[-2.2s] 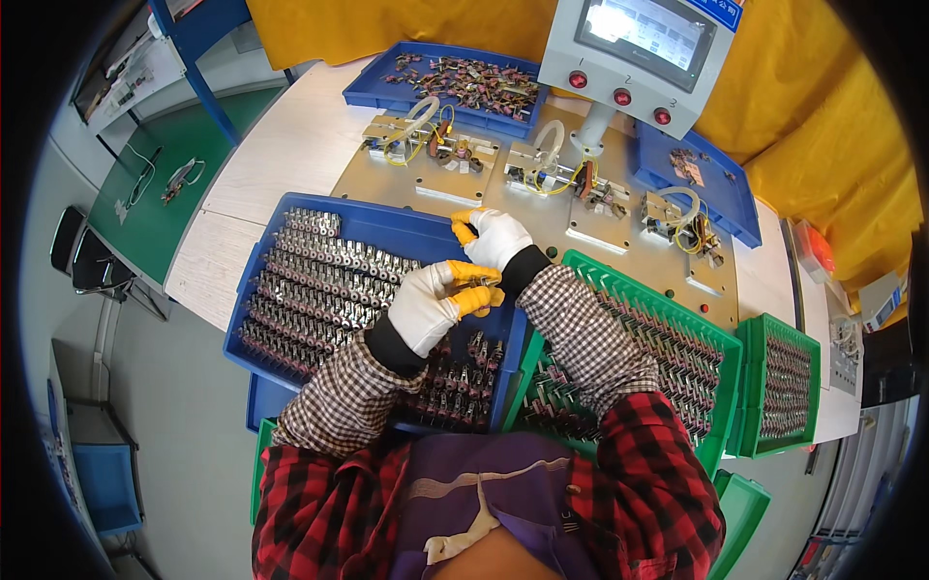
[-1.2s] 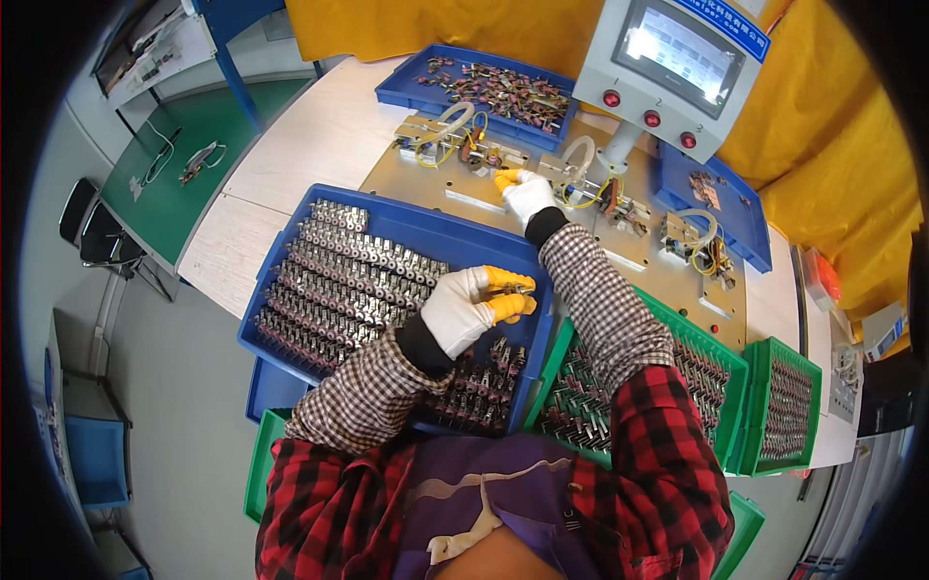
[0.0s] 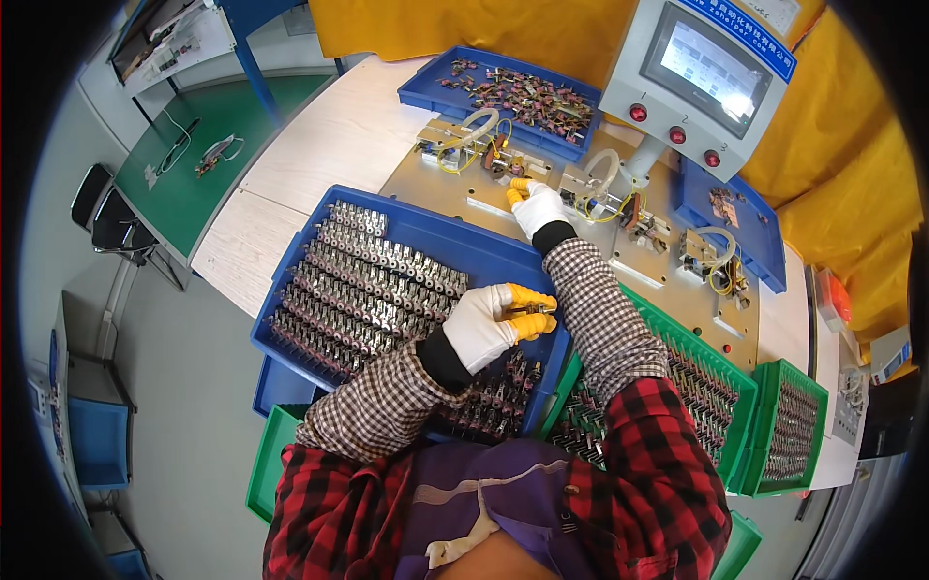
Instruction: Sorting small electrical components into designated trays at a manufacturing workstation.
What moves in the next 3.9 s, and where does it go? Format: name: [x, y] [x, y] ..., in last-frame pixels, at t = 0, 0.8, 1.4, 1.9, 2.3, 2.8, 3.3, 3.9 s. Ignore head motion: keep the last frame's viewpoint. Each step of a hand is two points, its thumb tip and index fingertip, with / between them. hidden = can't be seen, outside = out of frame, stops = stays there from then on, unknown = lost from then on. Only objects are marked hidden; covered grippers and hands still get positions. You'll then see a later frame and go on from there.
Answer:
small metal and pink component: [533, 309] [532, 310] [522, 298] [526, 310] [520, 296] [510, 207] [504, 164] [506, 171]
small metal and pink component: [517, 167] [517, 167] [502, 162] [707, 372] [701, 479] hidden hidden hidden
left hand: [544, 328]/[551, 305] [545, 328]/[551, 305] [534, 317]/[536, 294] [511, 312]/[531, 296] [493, 288]/[516, 278] [431, 167]/[439, 155] [497, 162]/[494, 152] [485, 175]/[462, 174]
right hand: [515, 200]/[516, 192] [515, 197]/[516, 188] [508, 167]/[513, 166] [705, 377]/[709, 368] [709, 485]/[710, 478] [727, 480]/[735, 474] [716, 491]/[726, 484] [720, 491]/[728, 484]

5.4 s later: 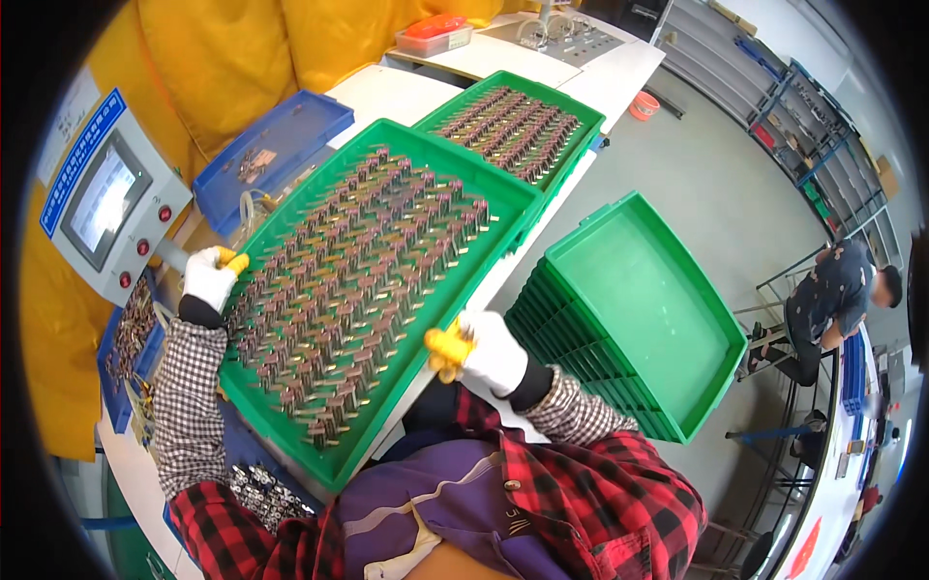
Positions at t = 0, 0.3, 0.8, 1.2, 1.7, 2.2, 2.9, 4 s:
green tray filled with components: [363, 290] [359, 296] [363, 287] [368, 255] [378, 255] [368, 237] stops
empty green tray: [646, 312] [646, 312] [646, 312] [646, 312] [646, 312] [646, 312] [560, 568] [230, 481]
left hand: [243, 267]/[236, 269] [261, 247]/[252, 246] [279, 233]/[270, 229] [304, 225]/[302, 216] [320, 233]/[323, 222] [310, 270]/[317, 250] [201, 251]/[208, 239] [143, 492]/[143, 486]
right hand: [431, 342]/[436, 352] [429, 336]/[433, 340] [446, 316]/[446, 326] [430, 296]/[430, 311] [464, 292]/[474, 303] [459, 552]/[495, 536] outside [177, 497]/[179, 484]

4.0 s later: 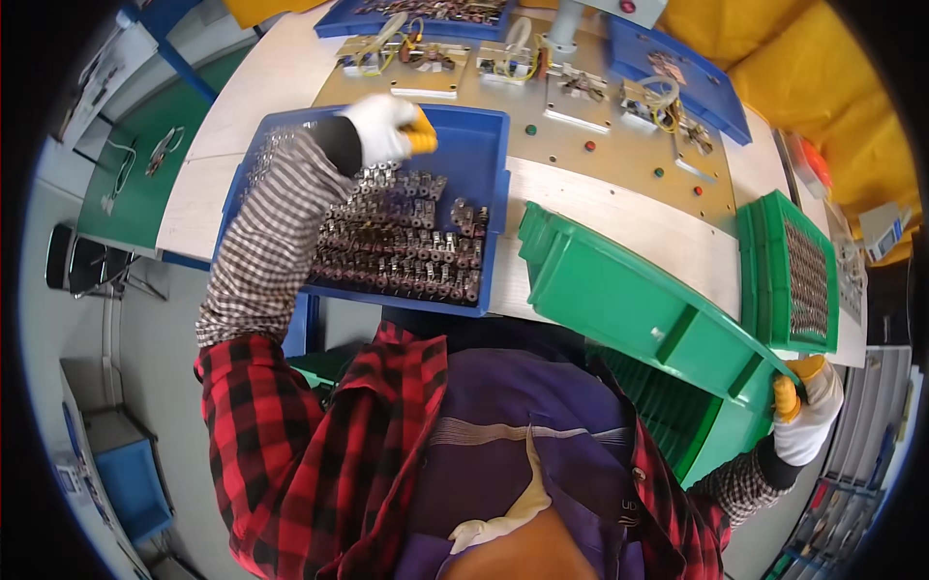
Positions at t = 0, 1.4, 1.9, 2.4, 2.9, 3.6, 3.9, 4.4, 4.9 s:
empty green tray: [660, 312] [615, 216] stops
small metal and pink component: [582, 84] [582, 84] [573, 54] [582, 56] [547, 147] [544, 138] stops
small metal and pink component: hidden [416, 87] [387, 99] [394, 110] [397, 105] [403, 105] [435, 118] [455, 66] [589, 55]
left hand: [427, 136]/[425, 126] [411, 94]/[418, 72] [377, 87]/[397, 85] [397, 101]/[403, 93] [401, 101]/[408, 92] [417, 113]/[426, 102] [434, 121]/[440, 106] [419, 118]/[421, 96] [425, 178]/[425, 163]
right hand: [768, 379]/[787, 379] [633, 139]/[641, 132] [586, 70]/[591, 64] [584, 55]/[587, 50] [553, 136]/[549, 127] [526, 127]/[529, 114] [443, 154]/[442, 138] [487, 82]/[483, 67] [594, 58]/[595, 53]

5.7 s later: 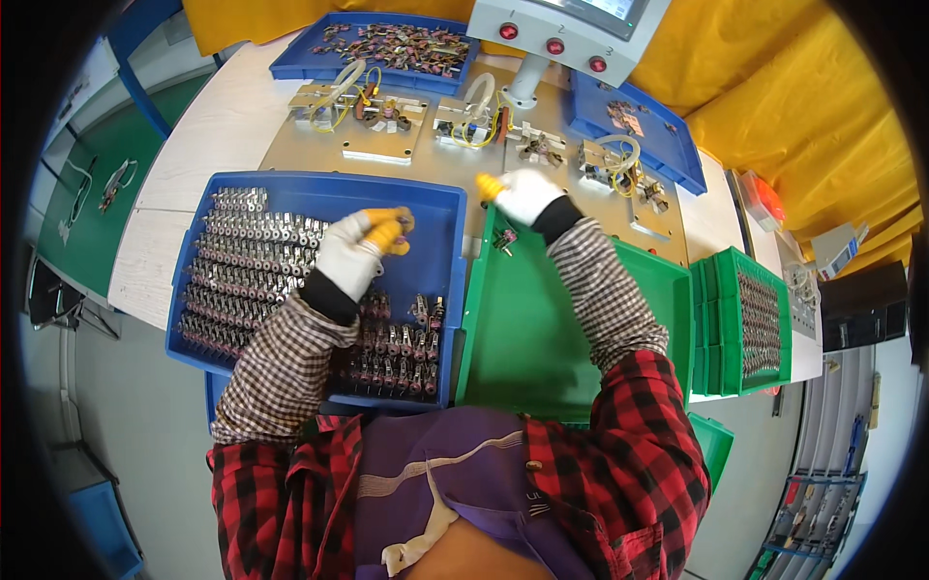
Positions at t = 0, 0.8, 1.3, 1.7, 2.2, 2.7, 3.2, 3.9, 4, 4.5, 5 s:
small metal and pink component: [652, 193] [654, 187] [617, 183] [527, 248] [526, 244] [525, 240] stops
small metal and pink component: [398, 232] [377, 221] [387, 224] [393, 230] [408, 236] [457, 233] [665, 201] [652, 193] stops
left hand: [403, 232]/[408, 227] [373, 223]/[381, 214] [383, 224]/[393, 215] [389, 229]/[399, 219] [409, 237]/[420, 233] [421, 270]/[428, 256] [415, 302]/[413, 285] [356, 214]/[363, 197] [355, 213]/[362, 197] [378, 221]/[378, 205] [386, 239]/[388, 216]
right hand: [501, 185]/[508, 185] [659, 175]/[666, 174] [625, 178]/[628, 170] [531, 244]/[531, 233] [501, 251]/[504, 232] [466, 240]/[464, 215] [662, 195]/[663, 190] [655, 196]/[654, 193] [654, 198]/[654, 196] [615, 212]/[631, 226] [589, 220]/[608, 225]

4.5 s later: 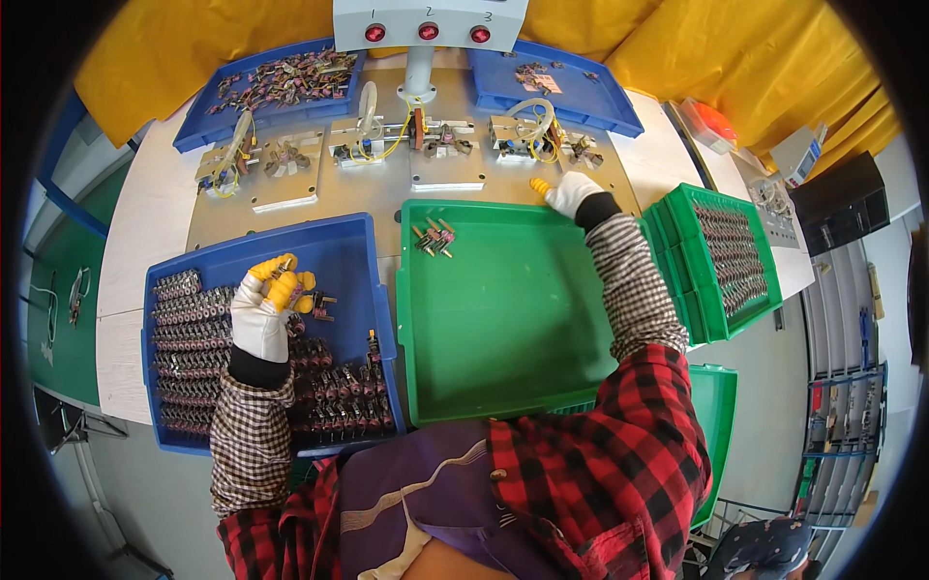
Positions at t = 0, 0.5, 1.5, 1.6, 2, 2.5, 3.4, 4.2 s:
small metal and pink component: [286, 155] [286, 155] [280, 151] [322, 156] [473, 245] [461, 239] stops
small metal and pink component: [287, 277] [281, 300] [285, 291] [282, 296] [305, 306] [300, 299] [283, 147] [281, 157]
left hand: [290, 275]/[288, 258] [300, 290]/[297, 267] [331, 295]/[327, 276] [328, 297]/[323, 277] [337, 307]/[335, 289] [330, 300]/[329, 285] [281, 149]/[276, 146] [271, 178]/[256, 183]
right hand: [544, 182]/[567, 190] [516, 199]/[539, 197] [299, 149]/[301, 144] [329, 154]/[327, 145] [475, 235]/[470, 225] stops

